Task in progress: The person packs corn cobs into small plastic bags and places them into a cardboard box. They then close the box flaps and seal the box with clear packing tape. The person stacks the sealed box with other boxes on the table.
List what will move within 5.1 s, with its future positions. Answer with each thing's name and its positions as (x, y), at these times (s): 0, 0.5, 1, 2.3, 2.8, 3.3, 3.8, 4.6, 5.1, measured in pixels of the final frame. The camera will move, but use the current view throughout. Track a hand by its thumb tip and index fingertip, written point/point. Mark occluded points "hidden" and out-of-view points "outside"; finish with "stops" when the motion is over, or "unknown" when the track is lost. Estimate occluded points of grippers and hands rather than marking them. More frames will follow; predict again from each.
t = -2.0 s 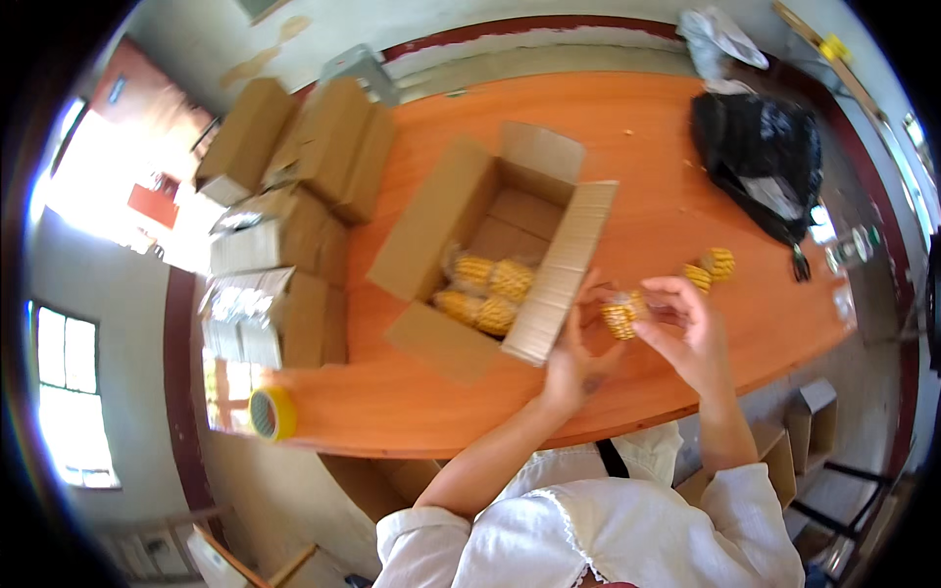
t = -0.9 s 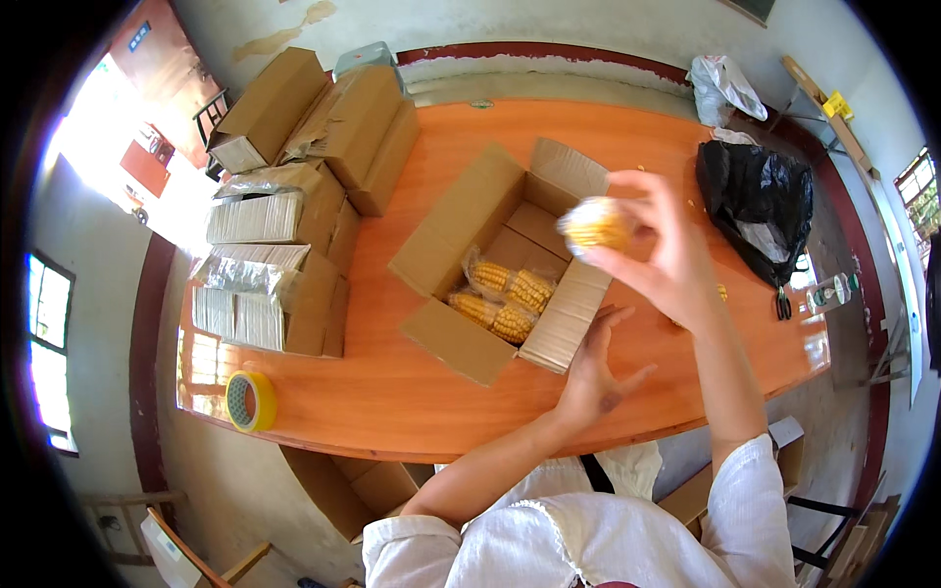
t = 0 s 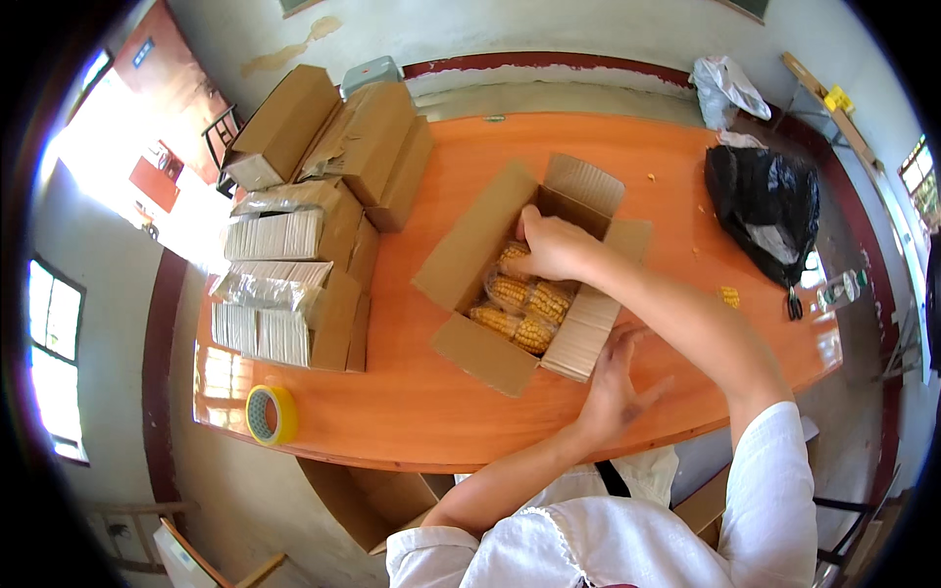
small clear plastic bag: hidden hidden hidden hidden hidden (766, 207) (789, 213) (646, 333) (652, 350)
left hand: (666, 378)/(645, 329) (649, 379)/(636, 334) (636, 371)/(630, 347) (637, 372)/(633, 346) (644, 378)/(641, 351) (645, 381)/(643, 355) (643, 378)/(641, 353) (637, 353)/(634, 329) (639, 361)/(640, 338)
right hand: (509, 271)/(531, 233) (728, 227)/(730, 214) (799, 233)/(795, 227) (738, 194)/(735, 190) (736, 200)/(735, 197) (775, 203)/(774, 199) (801, 215)/(811, 205) (653, 399)/(659, 373) (669, 362)/(672, 305)

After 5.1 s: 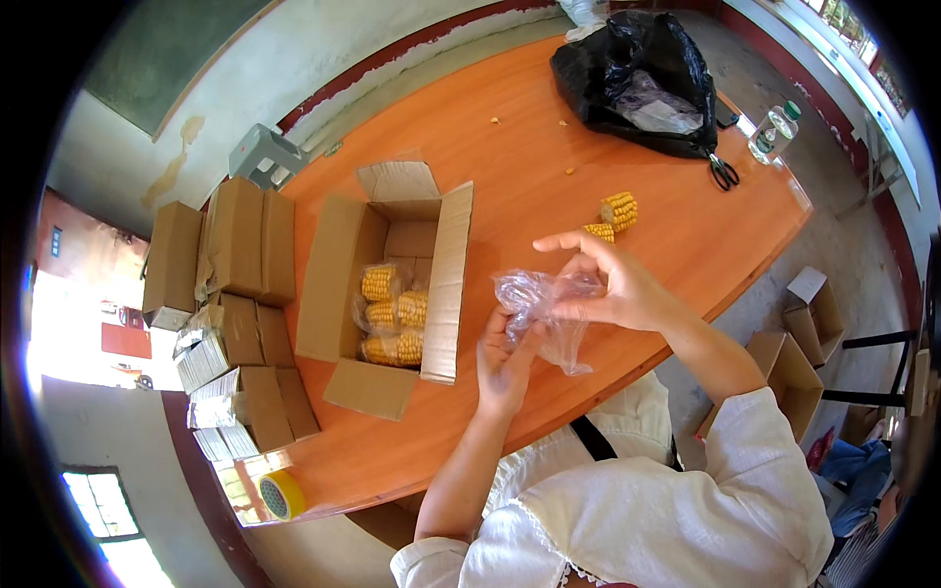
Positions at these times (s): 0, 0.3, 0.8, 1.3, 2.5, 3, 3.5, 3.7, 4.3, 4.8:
yellow corn cob piece: (619, 210) (619, 210) (619, 210) (619, 210) (619, 210) (619, 210) (617, 213) (622, 208) (553, 326) (541, 317)
small clear plastic bag: (544, 309) (566, 247) (527, 296) (538, 284) (527, 294) (532, 289) (531, 292) (532, 292) (523, 284) (526, 284)
left hand: (538, 324)/(531, 299) (503, 309)/(496, 298) (551, 330)/(528, 298) (520, 323)/(517, 317) (516, 344)/(513, 300) (517, 342)/(513, 305) (518, 341)/(515, 306) (520, 342)/(518, 305) (527, 347)/(520, 302) (527, 349)/(529, 296)
right hand: (562, 316)/(545, 251) (613, 245)/(621, 191) (579, 324)/(555, 305) (591, 286)/(587, 253) (574, 325)/(565, 305) (596, 310)/(596, 293) (628, 234)/(608, 187) (630, 226)/(620, 185) (569, 345)/(537, 311) (565, 324)/(544, 298)

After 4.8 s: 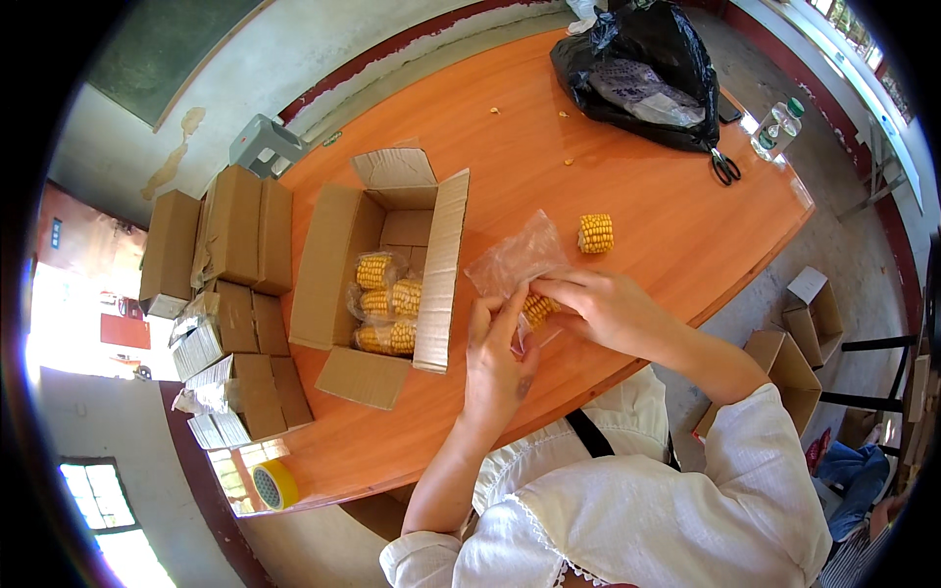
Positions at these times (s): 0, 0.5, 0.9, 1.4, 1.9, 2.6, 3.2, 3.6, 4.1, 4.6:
yellow corn cob piece: (537, 307) (517, 280) (510, 269) (523, 290) (544, 292) (516, 302) (510, 302) (521, 309) (531, 301) (519, 307)
small clear plastic bag: (522, 273) (517, 267) (528, 281) (523, 274) (547, 273) (554, 267) (551, 261) (540, 270) stops
left hand: (523, 339)/(525, 285) (502, 328)/(501, 265) (493, 321)/(492, 255) (505, 306)/(496, 262) (473, 299)/(544, 273) (517, 297)/(520, 273) (516, 292)/(520, 274) (508, 294)/(520, 271) (503, 289)/(529, 267) (470, 286)/(535, 266)
right hand: (561, 315)/(540, 287) (559, 300)/(536, 276) (586, 292)/(538, 227) (509, 279)/(503, 260) (548, 269)/(541, 248) (684, 154)/(614, 119) (662, 150)/(669, 83) (568, 326)/(549, 233) (542, 218)/(534, 244) (536, 233)/(531, 267)

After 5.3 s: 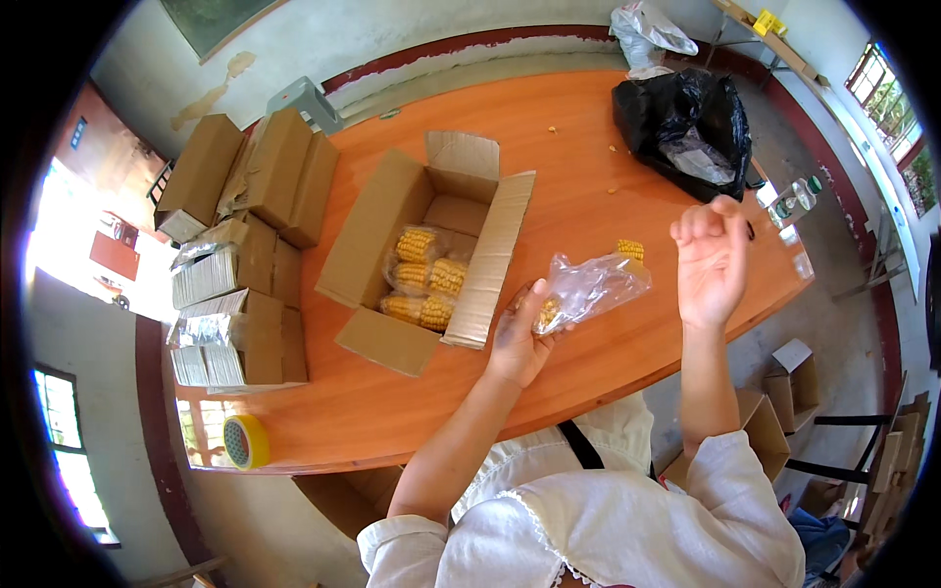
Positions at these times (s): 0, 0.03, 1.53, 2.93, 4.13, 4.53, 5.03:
yellow corn cob piece: (545, 312) (545, 311) (534, 311) (564, 328) (581, 197) (444, 196) (450, 240)
small clear plastic bag: (587, 290) (586, 289) (566, 321) (576, 321) (575, 192) (441, 196) (449, 239)
left hand: (536, 281)/(550, 284) (536, 280)/(551, 284) (560, 310)/(546, 297) (593, 344)/(566, 290) (608, 334)/(561, 271) (602, 330)/(567, 273) (604, 335)/(573, 280)
right hand: (735, 224)/(709, 211) (720, 228)/(699, 206) (679, 252)/(682, 227) (596, 310)/(596, 298) (581, 221)/(593, 128) (449, 214)/(430, 152) (455, 254)/(433, 203)

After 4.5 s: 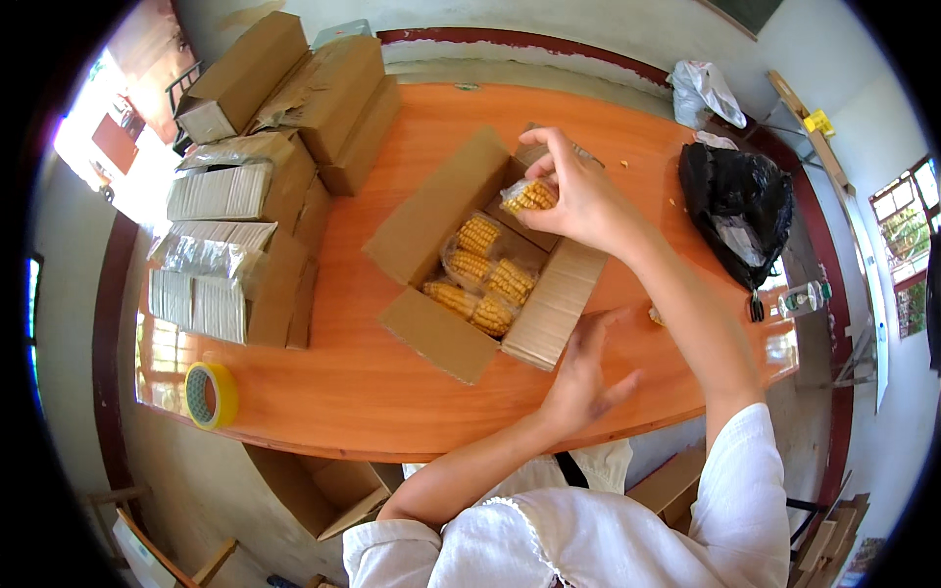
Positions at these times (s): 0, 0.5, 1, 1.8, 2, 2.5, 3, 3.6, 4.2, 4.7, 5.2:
yellow corn cob piece: (531, 197) (513, 242) (498, 251) (518, 247) stops
small clear plastic bag: (526, 196) (511, 241) (496, 251) (519, 244) stops
small clear plastic bag: hidden hidden hidden hidden hidden hidden hidden (705, 254) (600, 338) (615, 325) (658, 288)
left hand: (635, 372)/(620, 310) (635, 376)/(623, 318) (620, 376)/(607, 323) (608, 367)/(603, 320) (596, 363)/(595, 319) (595, 363)/(593, 322) (601, 364)/(600, 329) (613, 361)/(610, 331) (596, 321)/(603, 308) (616, 324)/(617, 313) (579, 320)/(575, 309)
right hand: (527, 217)/(528, 145) (513, 258)/(504, 197) (508, 256)/(490, 212) (735, 214)/(733, 216) (717, 211)/(706, 197) (717, 175)/(715, 158) (688, 192)/(691, 186) (718, 276)/(712, 244) (660, 356)/(665, 333) (636, 301)/(637, 297) (699, 274)/(704, 266)

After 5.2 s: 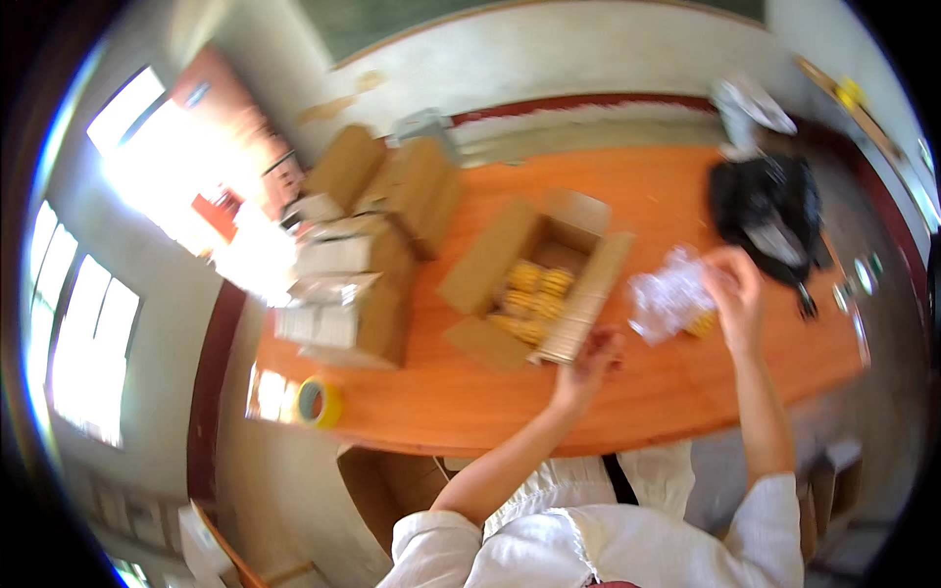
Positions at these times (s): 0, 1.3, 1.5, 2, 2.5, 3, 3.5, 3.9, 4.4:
yellow corn cob piece: (701, 320) (701, 320) (701, 320) (701, 320) (701, 320) (695, 320) (633, 387) (639, 368) (639, 361)
small clear plastic bag: (669, 295) (631, 336) (633, 328) (637, 302) (629, 337) (635, 345) (636, 339) stops
left hand: (616, 338)/(615, 331) (593, 371)/(593, 372) (600, 375)/(622, 353) (628, 371)/(632, 337) (610, 385)/(611, 353) (621, 392)/(619, 356) (614, 395)/(621, 356) (623, 394)/(623, 349) (628, 386)/(628, 332)
right hand: (703, 275)/(708, 268) (684, 348)/(678, 349) (678, 352)/(667, 352) (682, 354)/(668, 326) (665, 383)/(662, 370) (693, 339)/(702, 299) (638, 402)/(633, 354) (642, 389)/(642, 349) (650, 375)/(651, 335)

